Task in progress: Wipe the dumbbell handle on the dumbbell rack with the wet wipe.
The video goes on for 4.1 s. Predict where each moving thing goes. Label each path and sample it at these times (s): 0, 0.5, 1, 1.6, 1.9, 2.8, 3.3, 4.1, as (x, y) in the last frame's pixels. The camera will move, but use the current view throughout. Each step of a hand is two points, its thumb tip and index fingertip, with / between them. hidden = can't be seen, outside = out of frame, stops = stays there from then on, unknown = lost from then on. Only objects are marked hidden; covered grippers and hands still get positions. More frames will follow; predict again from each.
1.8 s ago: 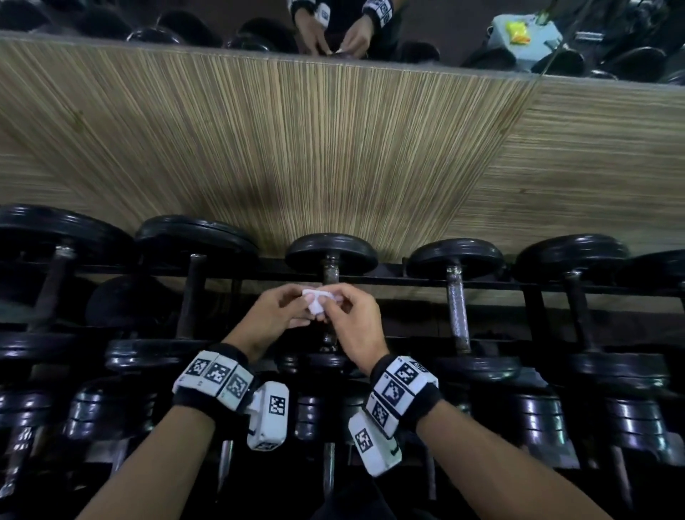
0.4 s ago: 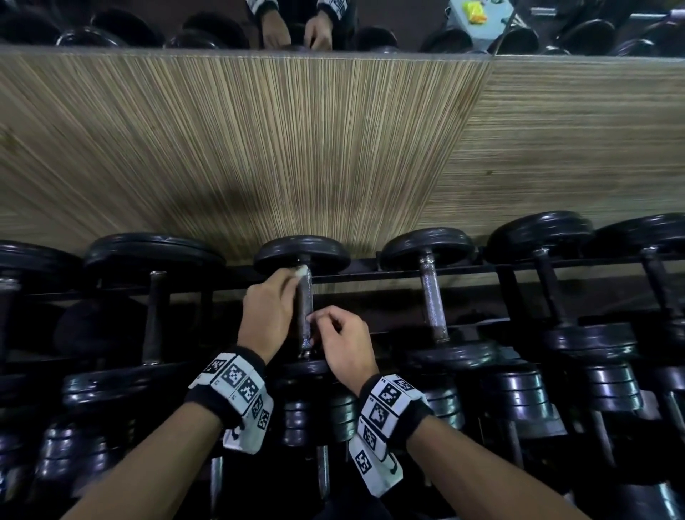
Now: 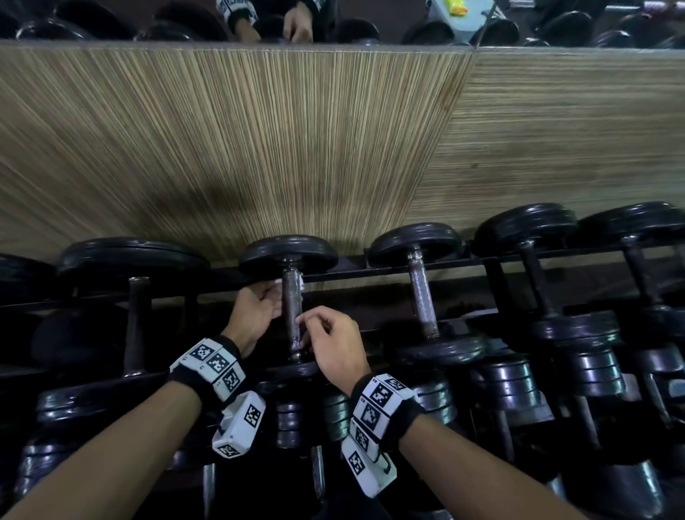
white wet wipe: (280, 285) (288, 274) (302, 285) (282, 274) (304, 297) (306, 278) (305, 287) (306, 299)
left hand: (279, 287)/(288, 284) (284, 280)/(291, 270) (279, 288)/(288, 285) (279, 277)/(285, 273) (293, 296)/(296, 291) (138, 325)/(135, 331) (133, 329)/(133, 337) (133, 329)/(134, 340)
right hand: (308, 317)/(294, 325) (308, 317)/(294, 324) (308, 318)/(293, 324) (308, 316)/(295, 322) (308, 302)/(310, 278) (301, 284)/(296, 296) (304, 292)/(292, 300) (304, 301)/(292, 311)

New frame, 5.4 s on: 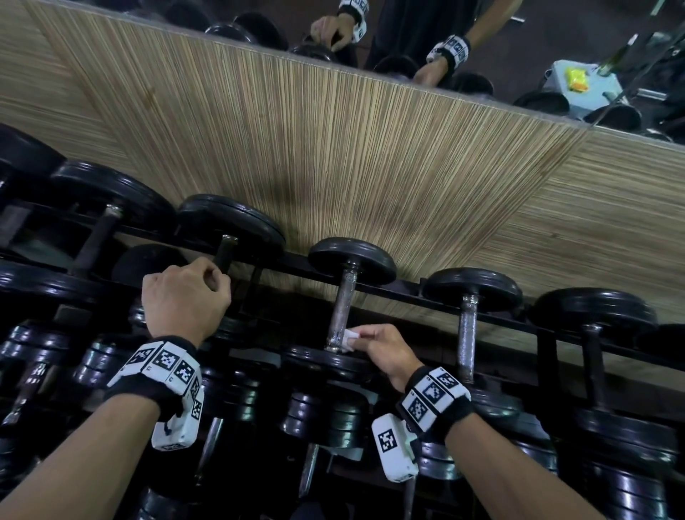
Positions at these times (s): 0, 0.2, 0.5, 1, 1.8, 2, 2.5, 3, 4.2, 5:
white wet wipe: (349, 339) (359, 301) (352, 326) (354, 309) (340, 340) (354, 279) (341, 315) (332, 340) (321, 279) (334, 279)
left hand: (218, 273)/(214, 283) (216, 273)/(213, 283) (216, 274)/(212, 283) (217, 274)/(212, 281) (218, 275)/(213, 283) (219, 276)/(214, 284) (220, 278)/(215, 286) (221, 278)/(215, 285) (319, 283)/(319, 281) (328, 283)/(337, 287)
right hand: (349, 342)/(340, 342) (360, 304)/(353, 306) (356, 330)/(348, 329) (354, 312)/(348, 317) (344, 335)/(336, 334) (356, 280)/(350, 280) (346, 310)/(334, 309) (337, 336)/(325, 339) (433, 337)/(429, 333) (493, 367)/(473, 369)

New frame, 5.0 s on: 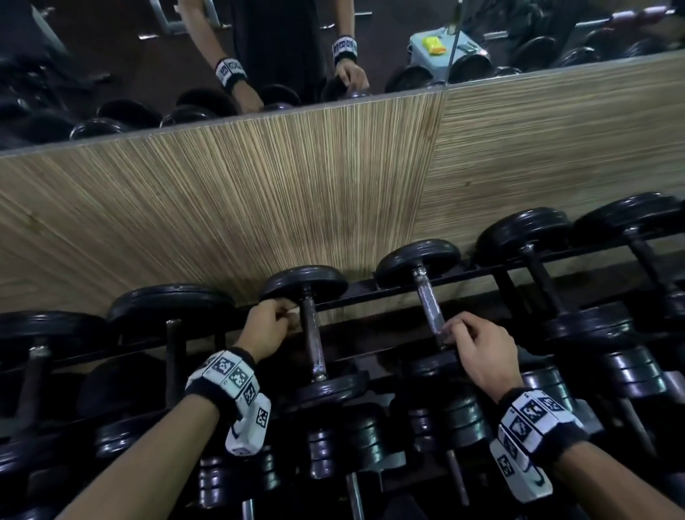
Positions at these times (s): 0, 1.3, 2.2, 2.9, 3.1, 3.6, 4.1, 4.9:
white wet wipe: (293, 312) (296, 331) (300, 363) (296, 320) (295, 321) (297, 327) (303, 365) (226, 394)
left hand: (289, 319)/(299, 319) (294, 332)/(301, 324) (303, 370)/(311, 369) (301, 323)/(304, 310) (295, 323)/(301, 313) (295, 328)/(301, 318) (310, 371)/(319, 376) (227, 402)/(225, 394)
right hand: (459, 324)/(445, 333) (459, 324)/(445, 334) (462, 324)/(447, 333) (461, 325)/(447, 333) (461, 325)/(447, 333) (462, 325)/(447, 334) (463, 326)/(448, 335) (232, 383)/(224, 387)

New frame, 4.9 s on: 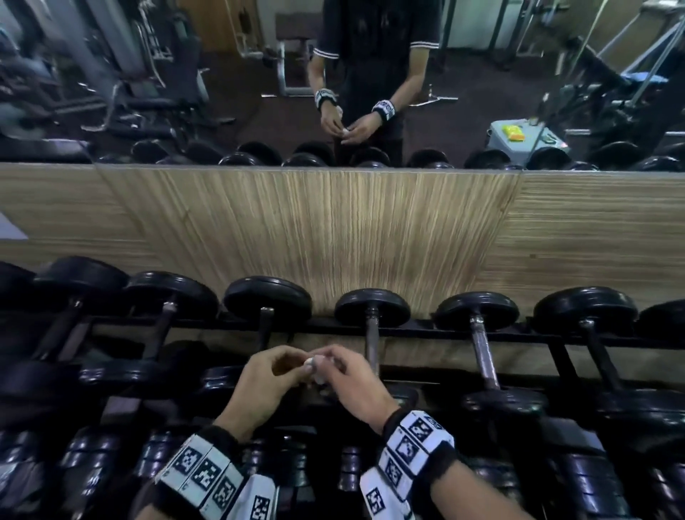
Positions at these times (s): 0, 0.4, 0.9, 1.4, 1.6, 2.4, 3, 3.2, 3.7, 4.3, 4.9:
white wet wipe: (310, 365) (289, 356) (275, 364) (270, 367) (267, 368) (275, 370) (247, 363) (244, 365) (246, 365) (248, 364) (248, 349)
left hand: (312, 370)/(311, 364) (164, 355)/(170, 347) (157, 333)/(158, 339) (158, 336)/(158, 342) (158, 334)/(159, 340) (157, 333)/(159, 340) (158, 333)/(157, 341) (158, 333)/(158, 340) (160, 332)/(163, 338) (162, 336)/(167, 339) (244, 354)/(246, 352)
right hand: (316, 358)/(309, 360) (282, 357)/(282, 359) (268, 363)/(276, 370) (266, 368)/(270, 373) (264, 366)/(267, 373) (276, 367)/(275, 375) (247, 362)/(241, 366) (249, 363)/(241, 369) (277, 368)/(282, 372) (248, 365)/(243, 368) (259, 345)/(258, 343)

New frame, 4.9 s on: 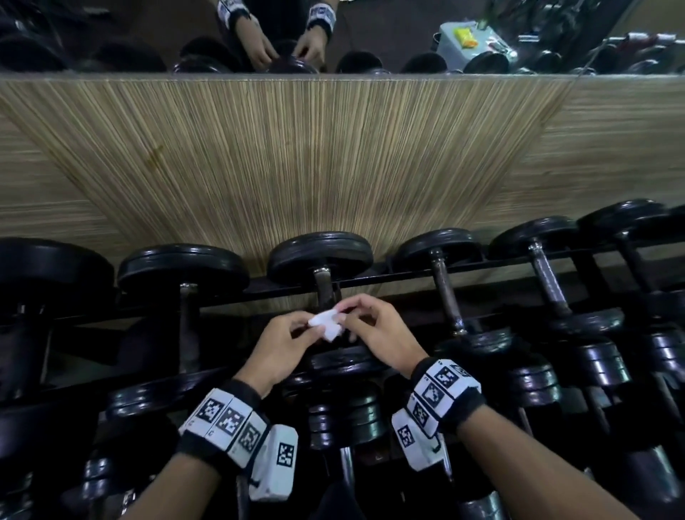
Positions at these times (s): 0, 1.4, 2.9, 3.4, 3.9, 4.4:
white wet wipe: (326, 324) (317, 342) (336, 283) (338, 279) (344, 277) (337, 278)
left hand: (320, 330)/(324, 328) (313, 346)/(322, 348) (304, 318)/(319, 324) stops
right hand: (341, 317)/(338, 315) (361, 311)/(348, 319) (331, 284)/(334, 301) (341, 276)/(343, 292) (350, 276)/(348, 286) (332, 277)/(334, 292)

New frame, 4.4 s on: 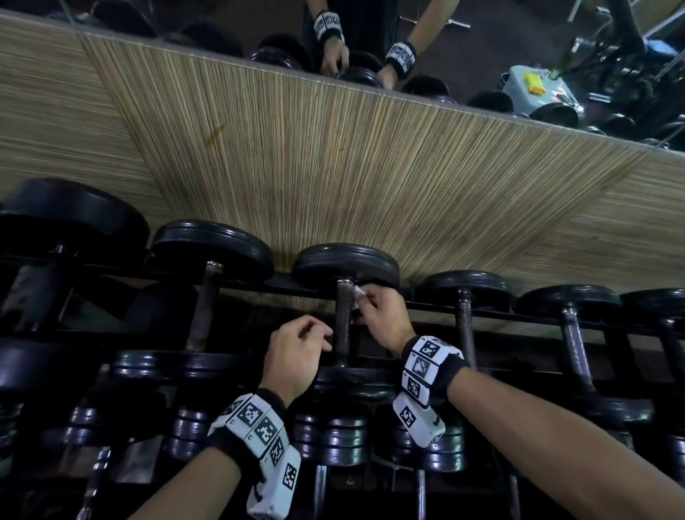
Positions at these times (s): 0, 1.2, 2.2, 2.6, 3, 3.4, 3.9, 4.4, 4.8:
white wet wipe: (359, 293) (357, 296) (338, 310) (319, 300) (330, 293) (344, 285) (330, 297) (342, 286) (345, 291)
left hand: (319, 325)/(334, 334) (316, 327)/(331, 337) (331, 318)/(332, 294) (315, 295)/(319, 300) (326, 288)/(335, 298) (344, 296)/(350, 289) (330, 296)/(340, 301) (341, 300)/(349, 284) (327, 309)/(335, 318)
right hand: (355, 291)/(353, 306) (353, 297)/(349, 304) (346, 310)/(336, 305) (375, 310)/(363, 312) (376, 309)/(363, 314) stops

